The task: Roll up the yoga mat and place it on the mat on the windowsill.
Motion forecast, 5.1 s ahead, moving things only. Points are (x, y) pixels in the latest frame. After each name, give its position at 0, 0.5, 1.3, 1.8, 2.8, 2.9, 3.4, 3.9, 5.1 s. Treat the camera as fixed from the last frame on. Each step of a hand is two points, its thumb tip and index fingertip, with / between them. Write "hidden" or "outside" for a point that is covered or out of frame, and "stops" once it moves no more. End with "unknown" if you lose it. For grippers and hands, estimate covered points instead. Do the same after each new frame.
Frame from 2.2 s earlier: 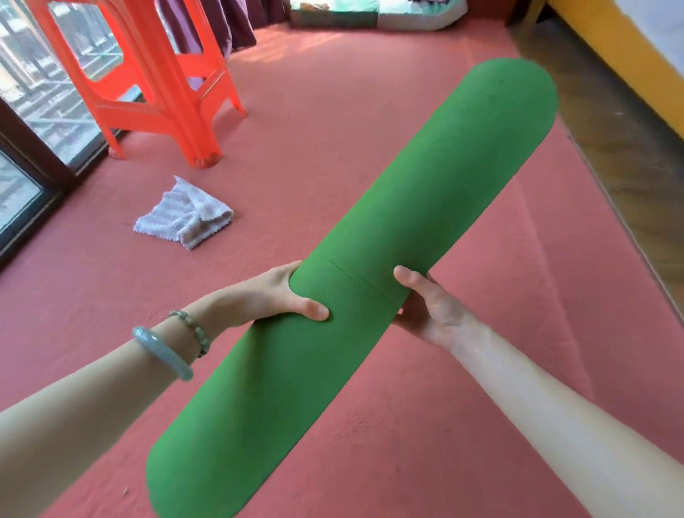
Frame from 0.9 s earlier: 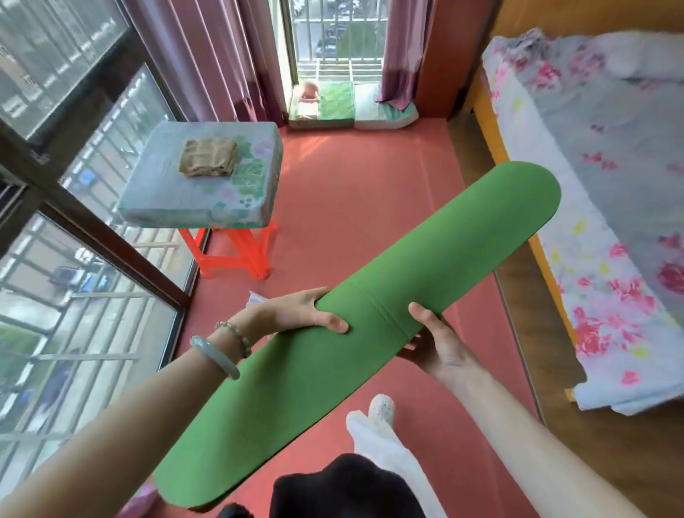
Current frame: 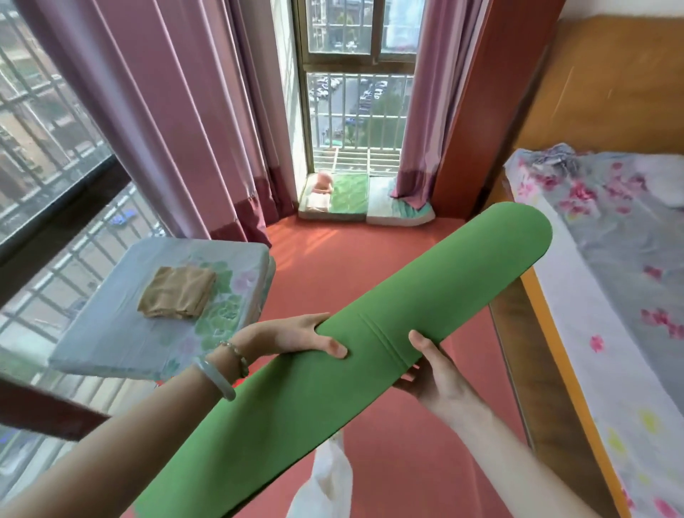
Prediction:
green and blue yoga mat: (372, 344) (364, 165) (383, 84) (364, 71) (360, 90) (360, 102) (366, 163) (370, 179) (367, 162)
left hand: (346, 352)/(352, 331) (345, 182)/(352, 182) (372, 102)/(373, 109) (356, 83)/(355, 94) (354, 99)/(349, 111) (354, 107)/(349, 120) (361, 172)/(357, 174) (364, 186)/(360, 187) (352, 169)/(349, 168)
right hand: (406, 342)/(394, 322) (382, 176)/(381, 190) (394, 90)/(389, 109) (375, 77)/(372, 92) (365, 95)/(366, 106) (364, 107)/(366, 117) (369, 165)/(372, 174) (371, 181)/(375, 189) (377, 167)/(383, 172)

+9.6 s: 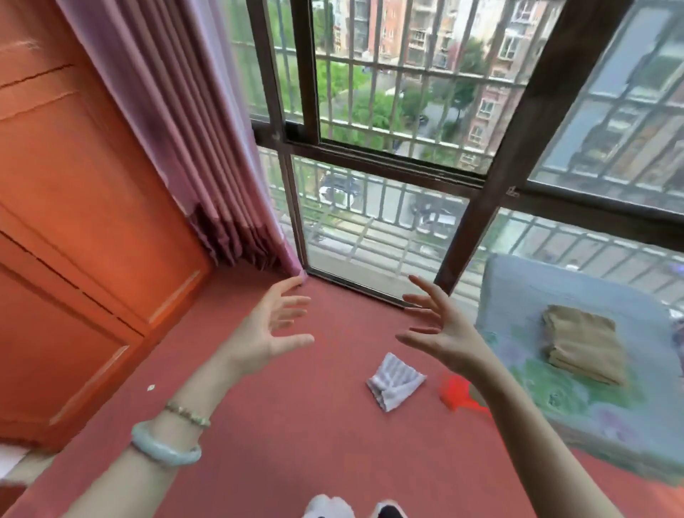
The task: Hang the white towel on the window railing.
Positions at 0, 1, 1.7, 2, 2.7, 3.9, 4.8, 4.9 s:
white striped towel: (394, 381) (394, 381) (395, 383) (393, 391) (406, 311) (374, 144) (383, 140) (383, 141)
left hand: (316, 344)/(305, 281) (387, 302)/(390, 292) (389, 355)/(392, 348) (389, 362)/(391, 359) (376, 292)/(379, 291) (339, 127)/(344, 124) (355, 127)/(361, 119) (356, 127)/(363, 119)
right hand: (395, 336)/(410, 276) (435, 320)/(440, 308) (423, 375)/(422, 367) (421, 381)/(423, 378) (438, 317)/(439, 310) (418, 138)/(418, 128) stops

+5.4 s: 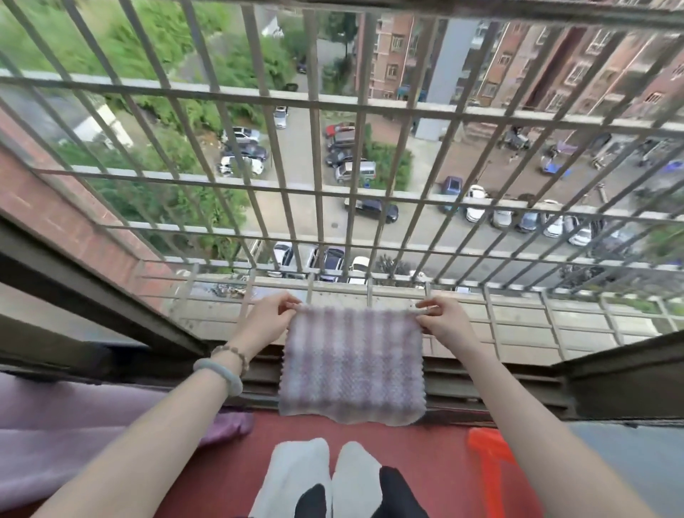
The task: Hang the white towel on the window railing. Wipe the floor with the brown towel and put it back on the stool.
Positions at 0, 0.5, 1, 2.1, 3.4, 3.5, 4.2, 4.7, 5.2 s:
white striped towel: (353, 363) (355, 380) (371, 375) (341, 384) stops
left hand: (291, 314)/(303, 311) (333, 357)/(325, 333) (353, 376)/(332, 340) outside outside outside outside outside outside
right hand: (419, 321)/(417, 311) (386, 377)/(386, 347) (405, 381)/(406, 334) outside outside outside outside outside outside

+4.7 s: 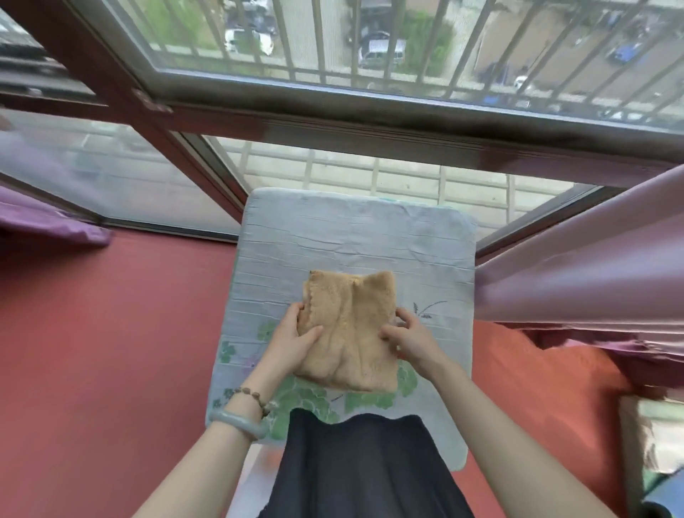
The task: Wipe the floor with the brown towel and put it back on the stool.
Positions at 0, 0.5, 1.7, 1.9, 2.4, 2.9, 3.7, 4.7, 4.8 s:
brown towel: (348, 330) (214, 326) outside outside outside outside outside (37, 399) (26, 421)
left hand: (322, 326)/(315, 307) (143, 361)/(100, 331) outside outside outside outside outside (3, 462)/outside (3, 461)/outside
right hand: (381, 335)/(375, 315) (231, 359)/(209, 317) outside outside outside outside outside (7, 410)/(6, 402) outside

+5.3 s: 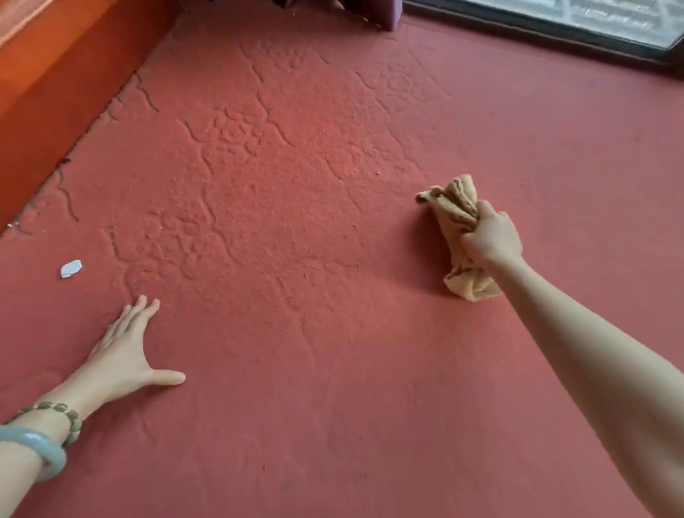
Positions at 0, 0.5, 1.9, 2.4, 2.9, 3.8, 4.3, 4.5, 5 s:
brown towel: (464, 237) (360, 303) (379, 508) (668, 471) (496, 325) (459, 224) (614, 264) (505, 299) (660, 478)
left hand: (184, 382)/(154, 299) (189, 376)/(161, 296) (387, 332)/(394, 285) (423, 358)/(428, 306) (412, 310)/(401, 262) (430, 333)/(406, 265) (430, 333)/(406, 267) (418, 329)/(405, 267) (446, 359)/(441, 293)
right hand: (465, 232)/(471, 216) (355, 293)/(347, 261) (386, 501)/(371, 459) (674, 466)/(682, 441) (499, 323)/(500, 291) (457, 215)/(457, 193) (620, 263)/(632, 247) (502, 296)/(498, 268) (672, 488)/(672, 437)

